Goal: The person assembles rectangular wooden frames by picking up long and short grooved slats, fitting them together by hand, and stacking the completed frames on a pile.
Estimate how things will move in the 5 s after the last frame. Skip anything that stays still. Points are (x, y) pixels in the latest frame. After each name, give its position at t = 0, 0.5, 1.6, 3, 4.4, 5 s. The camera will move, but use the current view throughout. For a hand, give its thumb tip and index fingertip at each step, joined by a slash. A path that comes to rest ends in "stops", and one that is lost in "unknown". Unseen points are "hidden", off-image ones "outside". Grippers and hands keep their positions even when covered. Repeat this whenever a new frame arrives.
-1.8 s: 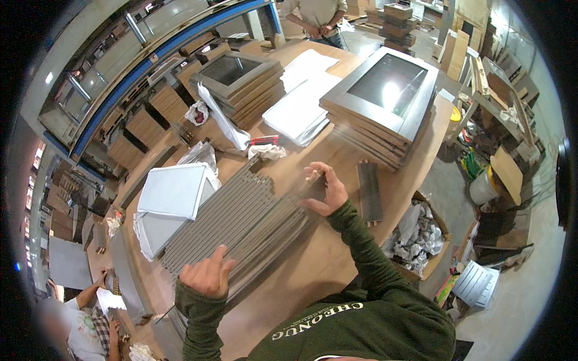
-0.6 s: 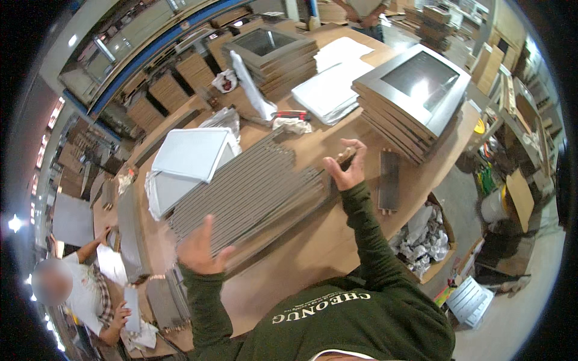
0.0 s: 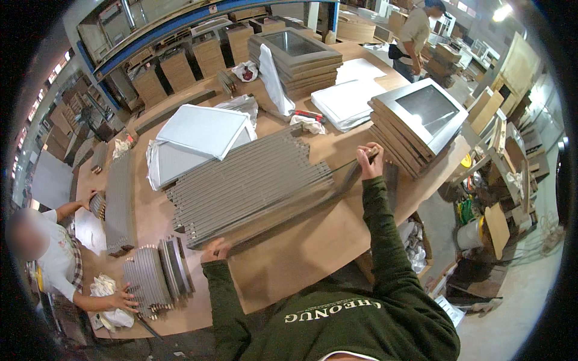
grey wooden frame with glass pane: (296, 209) (275, 218) (275, 213) (275, 214) (307, 226) (312, 232)
short grey slat with dowels: (182, 264) (182, 264) (169, 230) (186, 247) (222, 253) (212, 267)
left hand: (223, 246)/(221, 239) (205, 260)/(187, 251) (198, 244)/(179, 233) (180, 245)/(175, 235) (170, 275)/(157, 268) (201, 248)/(181, 233)
right hand: (359, 151)/(369, 144) (362, 146)/(371, 139) (362, 137)/(369, 131) (362, 141)/(368, 135) (408, 163)/(415, 151) (412, 177)/(415, 162)

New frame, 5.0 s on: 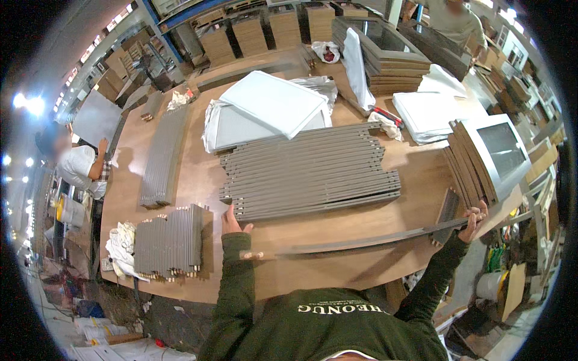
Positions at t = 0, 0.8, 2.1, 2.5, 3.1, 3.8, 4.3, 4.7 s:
grey wooden frame with glass pane: (366, 244) (371, 241) (351, 210) (349, 210) (356, 204) (359, 201) (331, 209) (333, 213)
short grey slat with dowels: (256, 255) (256, 252) (260, 251) (262, 252) (258, 247) (255, 247) (238, 240) (248, 214)
long grey grooved slat: (323, 208) (330, 219) (379, 147) (371, 155) (402, 173) (389, 178) (318, 183) (330, 175)
left hand: (245, 226)/(228, 207) (256, 247)/(254, 231) (272, 165)/(280, 134) (255, 184)/(255, 144) (288, 208)/(271, 176) (283, 216)/(275, 189) (214, 236)/(187, 218) (255, 216)/(237, 210)
right hand: (472, 216)/(479, 202) (468, 212)/(479, 200) (421, 166)/(436, 156) (420, 164)/(436, 156) (527, 131)/(529, 116) (477, 67)/(470, 69) (407, 130)/(410, 133) (276, 218)/(282, 189)

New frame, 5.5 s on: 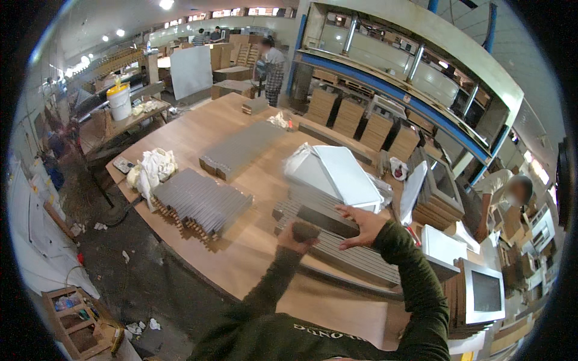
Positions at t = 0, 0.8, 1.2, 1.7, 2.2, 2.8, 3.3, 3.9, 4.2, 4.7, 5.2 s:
grey wooden frame with glass pane: (354, 264) (350, 264) (366, 261) (366, 266) (369, 261) (386, 270) (361, 277) (369, 280) (373, 239) (355, 277) (353, 270)
short grey slat with dowels: (304, 233) (294, 235) (317, 241) (318, 242) (316, 241) (310, 246) (305, 250) (291, 248) (288, 207) (282, 247) (283, 235)
long grey grooved slat: (361, 236) (369, 246) (384, 241) (382, 248) (385, 246) (398, 255) (371, 265) (357, 316) (390, 198) (362, 258) (363, 258)
left hand: (314, 237)/(304, 226) (288, 226)/(297, 223) (290, 240)/(284, 226) (450, 286)/(454, 274) (412, 282)/(422, 263) (348, 252)/(356, 238) (273, 222)/(272, 223) (287, 239)/(306, 237) (292, 219)/(301, 204) (287, 237)/(290, 215) (339, 253)/(346, 234)
right hand: (342, 245)/(341, 205) (379, 187)/(394, 144) (368, 245)/(385, 225) (370, 251)/(384, 234) (368, 251)/(382, 232) (486, 228)/(485, 229) (453, 287)/(460, 280) (460, 316)/(464, 311) (430, 316)/(434, 309) (412, 314)/(429, 307) (426, 299)/(432, 297)

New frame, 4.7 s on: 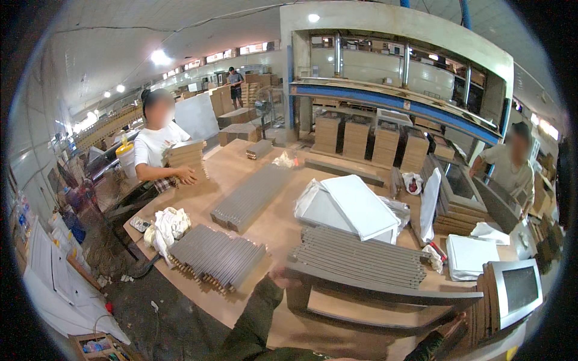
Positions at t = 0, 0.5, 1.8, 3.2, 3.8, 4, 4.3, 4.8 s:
grey wooden frame with glass pane: (379, 310) (377, 303) (389, 314) (406, 301) (385, 303) (371, 307) (356, 325) (412, 326)
short grey slat with dowels: (298, 293) (298, 281) (273, 280) (285, 282) (293, 288) (295, 290) (281, 302) (319, 294)
long grey grooved slat: (384, 291) (386, 289) (389, 303) (408, 288) (384, 304) (358, 346) (340, 360) outside
left hand: (301, 284)/(302, 262) (353, 293)/(359, 274) (356, 300)/(365, 286) (356, 298)/(357, 283) (314, 297)/(313, 286) (294, 336)/(297, 318) (268, 303)/(262, 291) (332, 304)/(326, 297)
right hand: (446, 332)/(463, 320) (459, 313)/(467, 309) (439, 321)/(443, 317) (415, 321)/(435, 319) (424, 340)/(422, 322) outside/(412, 334) outside/(398, 351) outside/(448, 341)

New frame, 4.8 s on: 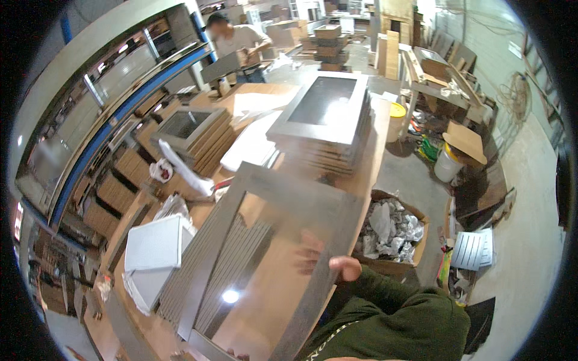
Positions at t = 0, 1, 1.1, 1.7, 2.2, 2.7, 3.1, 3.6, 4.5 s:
grey wooden frame with glass pane: (266, 275) (324, 98) (308, 97) (315, 105) stops
short grey slat with dowels: (210, 347) (287, 148) (275, 149) (303, 146) hidden hidden hidden hidden hidden
long grey grooved slat: (316, 289) (344, 112) (327, 113) (350, 114) hidden hidden hidden hidden hidden
short grey slat with dowels: (325, 202) (325, 202) (325, 202) (325, 202) (315, 244) (251, 360) (215, 353) (188, 330) (245, 251)
long grey grooved slat: (233, 289) (233, 289) (233, 289) (233, 289) (233, 289) (232, 292) (236, 300) (229, 302) (226, 321)
long grey grooved slat: (231, 287) (231, 287) (231, 287) (231, 287) (231, 287) (227, 289) (230, 298) (224, 299) (222, 309)
left hand: (232, 323)/(226, 323) (295, 143)/(290, 146) (299, 143)/(294, 147) (335, 223)/(311, 213) (321, 262)/(308, 246) outside/(262, 357) (253, 355)/(234, 337) (218, 346)/(206, 334) (262, 265)/(256, 260)
right hand: (336, 263)/(308, 236) (342, 109)/(356, 106) (350, 108)/(360, 108) (362, 191)/(361, 191) (287, 208)/(282, 196) (273, 233)/(269, 212) (283, 242)/(277, 223) (276, 251)/(275, 238) (284, 263)/(282, 254)

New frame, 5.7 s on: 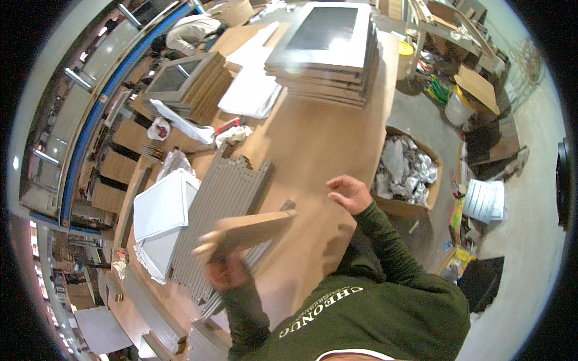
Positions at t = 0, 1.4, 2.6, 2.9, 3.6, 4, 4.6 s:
short grey slat with dowels: (246, 232) (306, 163) (326, 145) (324, 147) (258, 168) (253, 168) (315, 87)
long grey grooved slat: (260, 255) (269, 263) (284, 249) (280, 256) (257, 273) (258, 274) (256, 226)
short grey slat with dowels: (218, 340) (218, 340) (218, 340) (218, 340) hidden hidden (250, 345)
left hand: (234, 244)/(220, 233) (274, 278)/(266, 275) (219, 286)/(195, 289) (236, 341)/(215, 350) (220, 342)/(207, 352) (217, 346)/(219, 358) (282, 355)/(250, 356)
right hand: (332, 194)/(331, 184) (293, 181)/(304, 152) (317, 162)/(327, 138) (315, 166)/(324, 142) (262, 187)/(270, 162) (259, 187)/(264, 164) (310, 107)/(322, 82)

